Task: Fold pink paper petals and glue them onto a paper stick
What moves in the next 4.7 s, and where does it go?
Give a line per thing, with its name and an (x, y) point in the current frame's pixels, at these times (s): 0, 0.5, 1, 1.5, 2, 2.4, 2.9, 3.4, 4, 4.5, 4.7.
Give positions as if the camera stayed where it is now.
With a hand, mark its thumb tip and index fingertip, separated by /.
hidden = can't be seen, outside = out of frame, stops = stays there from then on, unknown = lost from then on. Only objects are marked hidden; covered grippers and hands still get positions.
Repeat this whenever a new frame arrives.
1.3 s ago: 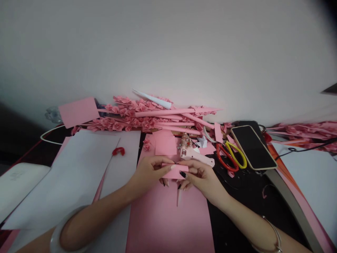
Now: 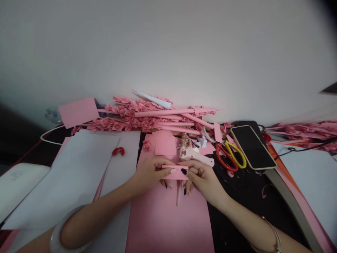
small pink paper square: (176, 172) (177, 177) (177, 178) (178, 177) (177, 175) (177, 175) (177, 182) (178, 185) (176, 182) (175, 180) (176, 174)
left hand: (175, 170)/(178, 170) (175, 175)/(175, 179) (174, 177)/(176, 181) (176, 174)/(175, 179) (177, 172)/(175, 175) (177, 171)/(176, 174) (175, 179)/(175, 184) (178, 180)/(175, 186) (174, 176)/(174, 180) (176, 171)/(156, 174) (172, 163)/(158, 169)
right hand: (183, 170)/(179, 166) (181, 172)/(183, 176) (182, 171)/(186, 181) (184, 169)/(186, 179) (185, 170)/(184, 175) (185, 171)/(184, 174) (180, 177)/(183, 182) (183, 175)/(192, 186) (182, 176)/(187, 185) (184, 174)/(188, 185) (186, 170)/(191, 180)

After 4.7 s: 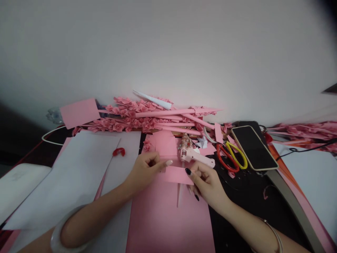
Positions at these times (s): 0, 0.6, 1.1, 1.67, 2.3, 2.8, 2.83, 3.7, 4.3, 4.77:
left hand: (172, 164)/(158, 170) (180, 185)/(179, 168) (175, 168)/(169, 180) (176, 172)/(180, 168) (173, 168)/(178, 171) (175, 170)/(180, 165) (175, 170)/(181, 165) (173, 172)/(178, 168) (173, 171)/(177, 169) (174, 175)/(175, 178)
right hand: (187, 170)/(192, 181) (184, 189)/(187, 178) (186, 172)/(186, 178) (184, 171)/(179, 171) (191, 171)/(181, 167) (184, 171)/(180, 163) (184, 171)/(180, 163) (182, 173)/(178, 166) (183, 172)/(178, 164) (183, 175)/(178, 170)

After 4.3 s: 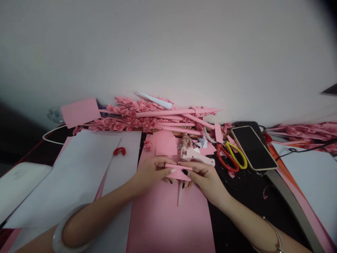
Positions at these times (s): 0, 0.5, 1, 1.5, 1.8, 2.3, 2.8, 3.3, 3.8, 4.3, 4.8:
small pink paper square: (179, 171) (178, 174) (179, 183) (179, 178) (178, 174) (177, 179) (182, 172) (184, 173) (185, 170) stops
left hand: (174, 170)/(177, 168) (174, 175)/(176, 177) (177, 184)/(175, 189) (176, 177)/(172, 179) (176, 174)/(171, 176) (177, 171)/(164, 179) (178, 179)/(181, 162) (177, 173)/(181, 167) (176, 167)/(174, 170) (178, 168)/(177, 168) (171, 161)/(175, 161)
right hand: (184, 171)/(178, 163) (183, 175)/(178, 169) (183, 178)/(183, 184) (190, 170)/(191, 177) (189, 172)/(189, 173) (185, 175)/(188, 183) (191, 169)/(190, 174) (192, 166)/(186, 163) (187, 170)/(186, 160) (192, 164)/(186, 167) (201, 169)/(191, 162)

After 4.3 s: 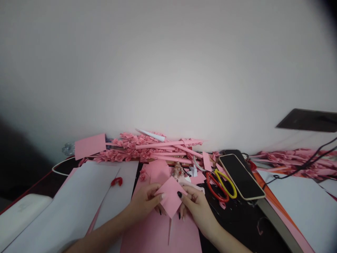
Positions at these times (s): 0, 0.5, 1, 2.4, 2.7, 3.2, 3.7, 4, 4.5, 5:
small pink paper square: (171, 196) (171, 195) (172, 199) (170, 198) (171, 187) (170, 187) (169, 191) (170, 191) (174, 203) (172, 200)
left hand: (167, 195)/(167, 196) (161, 189)/(164, 189) (166, 197)/(155, 210) (162, 191)/(166, 190) (162, 190)/(166, 188) (163, 189)/(164, 199) (160, 187)/(157, 203) (162, 189)/(158, 207) (172, 198)/(168, 217) (168, 203)/(173, 201)
right hand: (178, 191)/(174, 195) (186, 195)/(177, 189) (178, 200)/(171, 187) (182, 192)/(176, 190) (183, 195)/(178, 187) (179, 193)/(175, 202) (175, 200)/(171, 214) (178, 195)/(178, 209) (177, 199)/(173, 211) (174, 205)/(164, 197)

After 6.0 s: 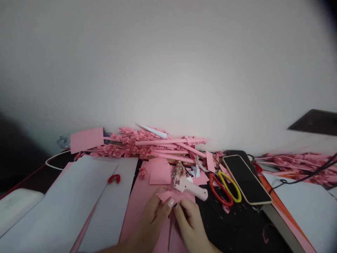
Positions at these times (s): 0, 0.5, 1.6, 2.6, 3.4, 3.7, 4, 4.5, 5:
small pink paper square: (171, 197) (167, 190) (174, 203) (170, 203) (170, 205) (169, 208) (168, 209) (171, 209) (172, 202)
left hand: (171, 198)/(174, 198) (168, 192)/(160, 180) (174, 204)/(176, 186) (169, 197)/(163, 212) (172, 199)/(167, 210) (172, 197)/(167, 209) (171, 196)/(165, 210) (174, 211)/(169, 218) (172, 199)/(163, 208)
right hand: (174, 204)/(171, 214) (182, 197)/(179, 202) (176, 197)/(179, 213) (175, 198)/(176, 202) (176, 200)/(178, 215) (175, 203)/(177, 218) (175, 204)/(178, 219) (175, 204)/(179, 218) (178, 200)/(187, 216)

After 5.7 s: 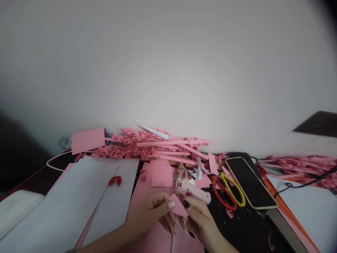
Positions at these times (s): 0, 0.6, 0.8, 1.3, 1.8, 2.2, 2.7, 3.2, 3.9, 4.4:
small pink paper square: (177, 207) (175, 201) (174, 199) (176, 206) (177, 213) stops
left hand: (176, 201)/(171, 213) (173, 197)/(169, 210) (172, 196)/(170, 209) (176, 202)/(170, 212) (178, 208)/(171, 218) (178, 213)/(173, 220) stops
right hand: (185, 204)/(182, 221) (181, 205)/(182, 205) (179, 208)/(179, 197) (177, 218)/(175, 214) (176, 209)/(179, 214) (178, 204)/(187, 216) (177, 203)/(186, 212) (179, 200)/(188, 211) (178, 202)/(186, 212) (179, 202)/(182, 217)

